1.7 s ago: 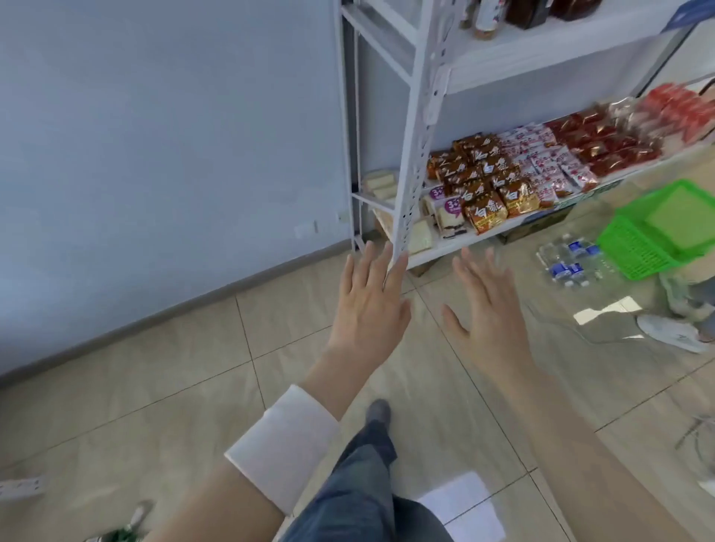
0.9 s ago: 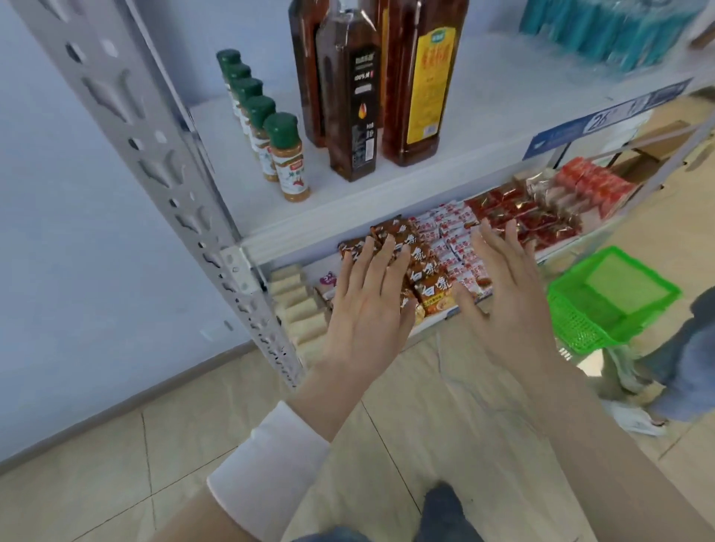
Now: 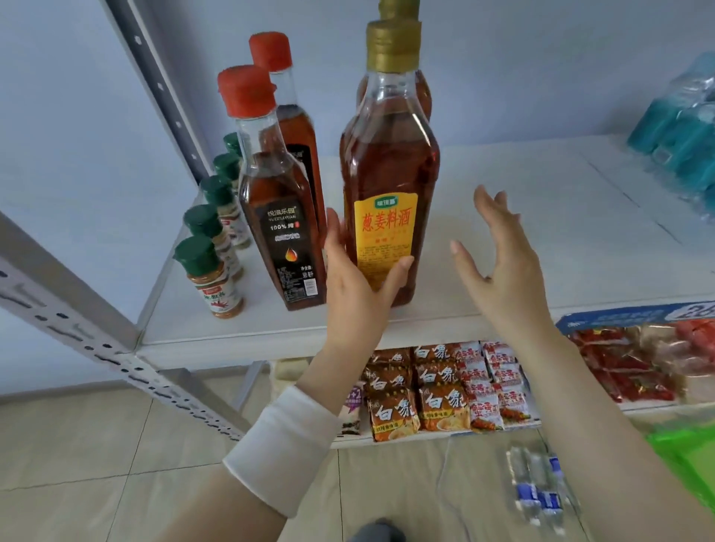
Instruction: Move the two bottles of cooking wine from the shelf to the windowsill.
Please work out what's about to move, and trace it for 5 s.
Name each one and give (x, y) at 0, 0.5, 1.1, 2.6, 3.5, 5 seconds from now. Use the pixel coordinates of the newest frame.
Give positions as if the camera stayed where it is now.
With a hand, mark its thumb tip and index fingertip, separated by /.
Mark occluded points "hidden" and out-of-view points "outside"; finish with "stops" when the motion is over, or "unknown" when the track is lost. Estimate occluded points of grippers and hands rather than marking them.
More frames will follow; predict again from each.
yellow-label cooking wine bottle: (389, 184) (377, 187) (366, 194) outside outside hidden
yellow-label cooking wine bottle: (411, 89) (411, 89) (421, 128) hidden hidden hidden
left hand: (409, 254)/(333, 214) (419, 248)/(346, 230) (418, 241)/(354, 228) unknown
right hand: (450, 240)/(477, 187) (414, 178)/(432, 139) (383, 177)/(394, 152) outside unknown

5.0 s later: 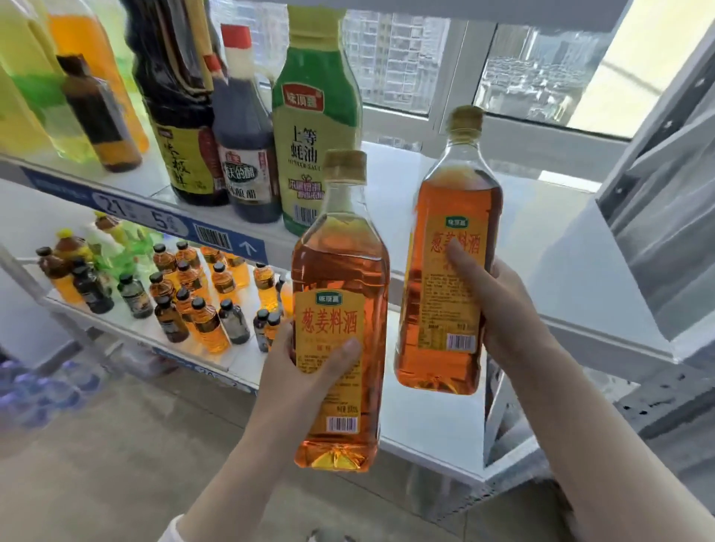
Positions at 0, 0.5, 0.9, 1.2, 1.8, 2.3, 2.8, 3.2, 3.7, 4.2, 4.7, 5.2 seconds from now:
yellow-label cooking wine bottle: (340, 318) (347, 268) (346, 262) (347, 265) (390, 223) (421, 167) (400, 147) (395, 150) (388, 155) (385, 153) (388, 150) (404, 159)
yellow-label cooking wine bottle: (450, 259) (441, 138) (425, 116) (428, 115) (469, 63) (469, 63) (469, 63) (469, 63) (439, 110) (435, 114) (438, 108) hidden
left hand: (361, 343)/(327, 316) (388, 271)/(343, 268) (391, 263)/(341, 261) (383, 263)/(344, 263) (424, 235)/(383, 225) (429, 183)/(380, 164) (390, 221)/(360, 203) (419, 207)/(370, 178) (433, 203)/(365, 159) (426, 204)/(367, 159) (426, 203)/(362, 165) (389, 291)/(360, 235)
right hand: (449, 250)/(441, 247) (433, 125)/(431, 140) (410, 127)/(440, 118) (409, 129)/(442, 118) (456, 145)/(427, 134) (437, 117)/(434, 112) (401, 127)/(431, 100) (401, 133)/(429, 98) (427, 147)/(439, 132) (419, 153)/(427, 133) (420, 157)/(434, 140) (449, 270)/(497, 232)

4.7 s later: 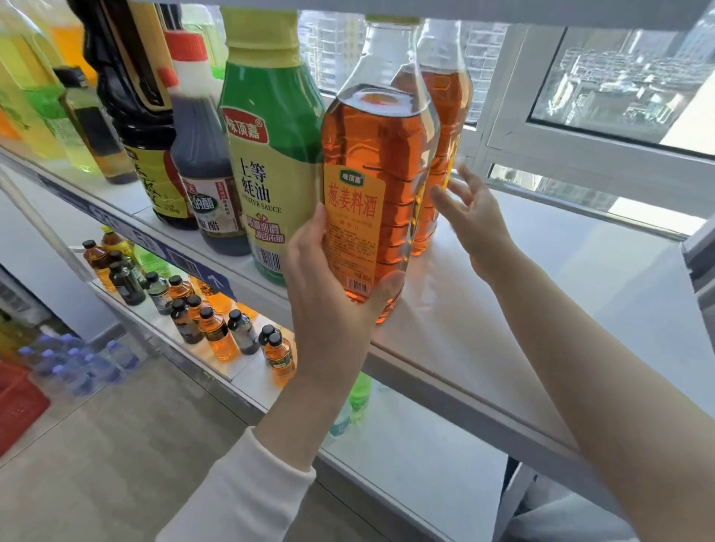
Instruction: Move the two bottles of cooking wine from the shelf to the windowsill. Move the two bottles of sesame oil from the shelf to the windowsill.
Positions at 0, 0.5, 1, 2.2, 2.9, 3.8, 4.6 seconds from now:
yellow-label cooking wine bottle: (377, 184) (379, 202) stops
left hand: (402, 266)/(323, 209) (319, 391)/(296, 308) outside unknown
right hand: (426, 191)/(454, 167) (418, 364)/(496, 321) unknown

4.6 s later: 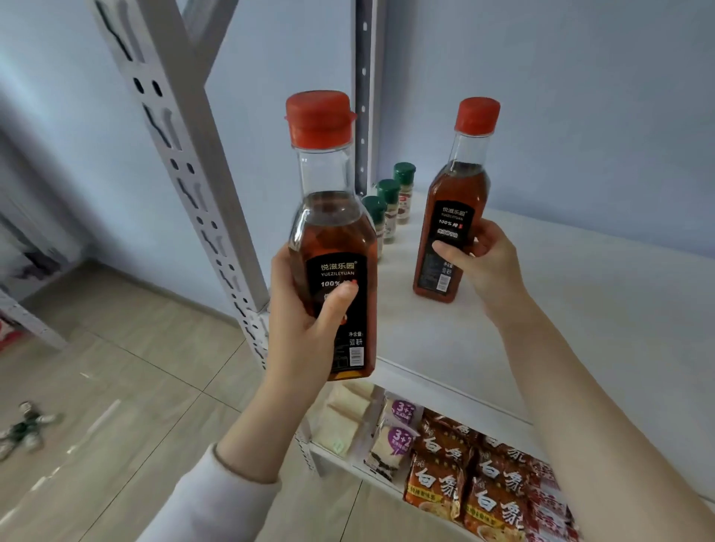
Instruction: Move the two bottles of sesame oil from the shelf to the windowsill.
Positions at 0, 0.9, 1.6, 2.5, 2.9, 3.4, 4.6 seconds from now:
red-capped sesame oil bottle: (333, 251) outside outside outside outside outside outside
red-capped sesame oil bottle: (455, 210) outside outside outside outside outside outside
left hand: (351, 283)/(321, 248) outside outside outside outside outside outside
right hand: (431, 244)/(456, 222) outside/(8, 411) outside outside outside outside outside

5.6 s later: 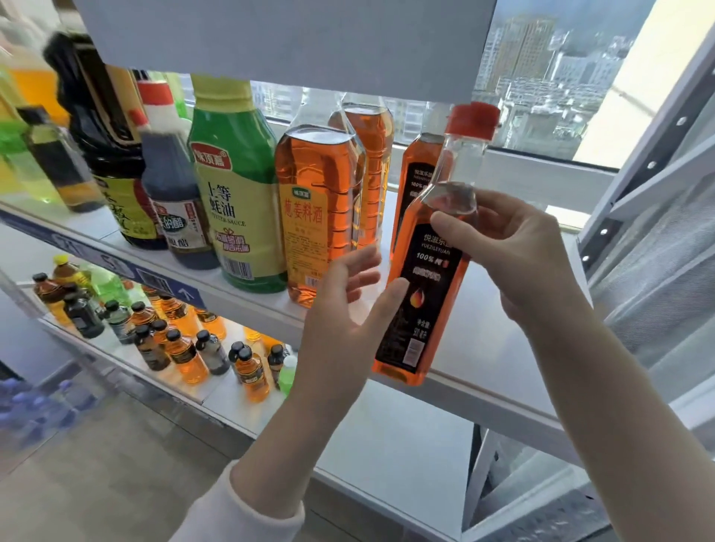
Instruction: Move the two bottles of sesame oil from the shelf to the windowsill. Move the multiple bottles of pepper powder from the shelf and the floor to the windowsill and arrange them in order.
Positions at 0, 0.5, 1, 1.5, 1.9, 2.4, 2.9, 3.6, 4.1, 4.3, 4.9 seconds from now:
red-capped sesame oil bottle: (433, 255) (409, 223) (406, 220) (405, 216) (400, 245) stops
left hand: (405, 277)/(386, 246) (352, 291)/(346, 272) (353, 303)/(346, 283) (359, 309)/(347, 289) (325, 356)/(320, 312) outside unknown
right hand: (432, 223)/(442, 192) (396, 199)/(419, 161) (390, 220)/(425, 170) (389, 255)/(417, 222) (390, 356)/(459, 310) outside unknown

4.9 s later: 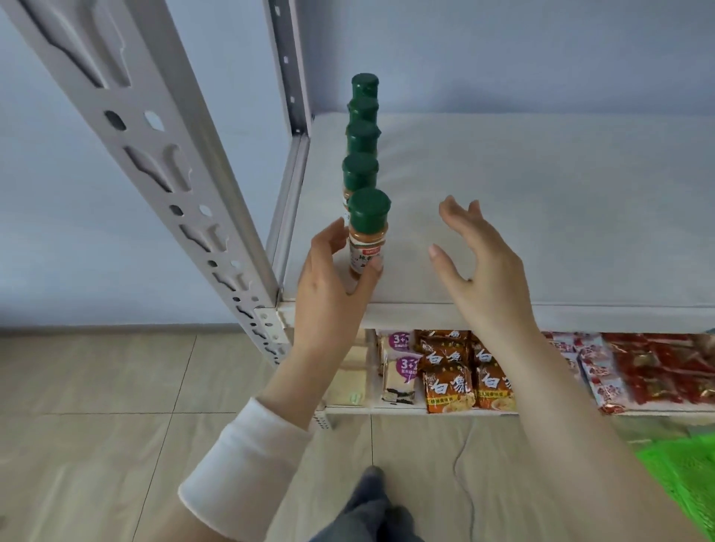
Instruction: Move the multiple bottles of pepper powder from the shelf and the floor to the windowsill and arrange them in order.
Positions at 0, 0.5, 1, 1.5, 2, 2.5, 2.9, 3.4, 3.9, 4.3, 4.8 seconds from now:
green-capped pepper powder jar: (366, 235) (337, 251) (337, 273) (330, 310) (210, 433) outside outside outside hidden hidden hidden
green-capped pepper powder jar: (359, 184) (359, 184) (359, 184) (356, 208) (293, 381) outside outside outside outside outside outside
left hand: (374, 262)/(340, 221) (356, 266)/(330, 238) (347, 273)/(326, 255) (339, 306)/(314, 287) (208, 424)/(204, 395) outside outside outside unknown
right hand: (427, 246)/(438, 203) (357, 227)/(372, 190) (373, 217)/(383, 192) (344, 222)/(363, 197) (298, 386)/(272, 380) outside outside outside outside outside outside

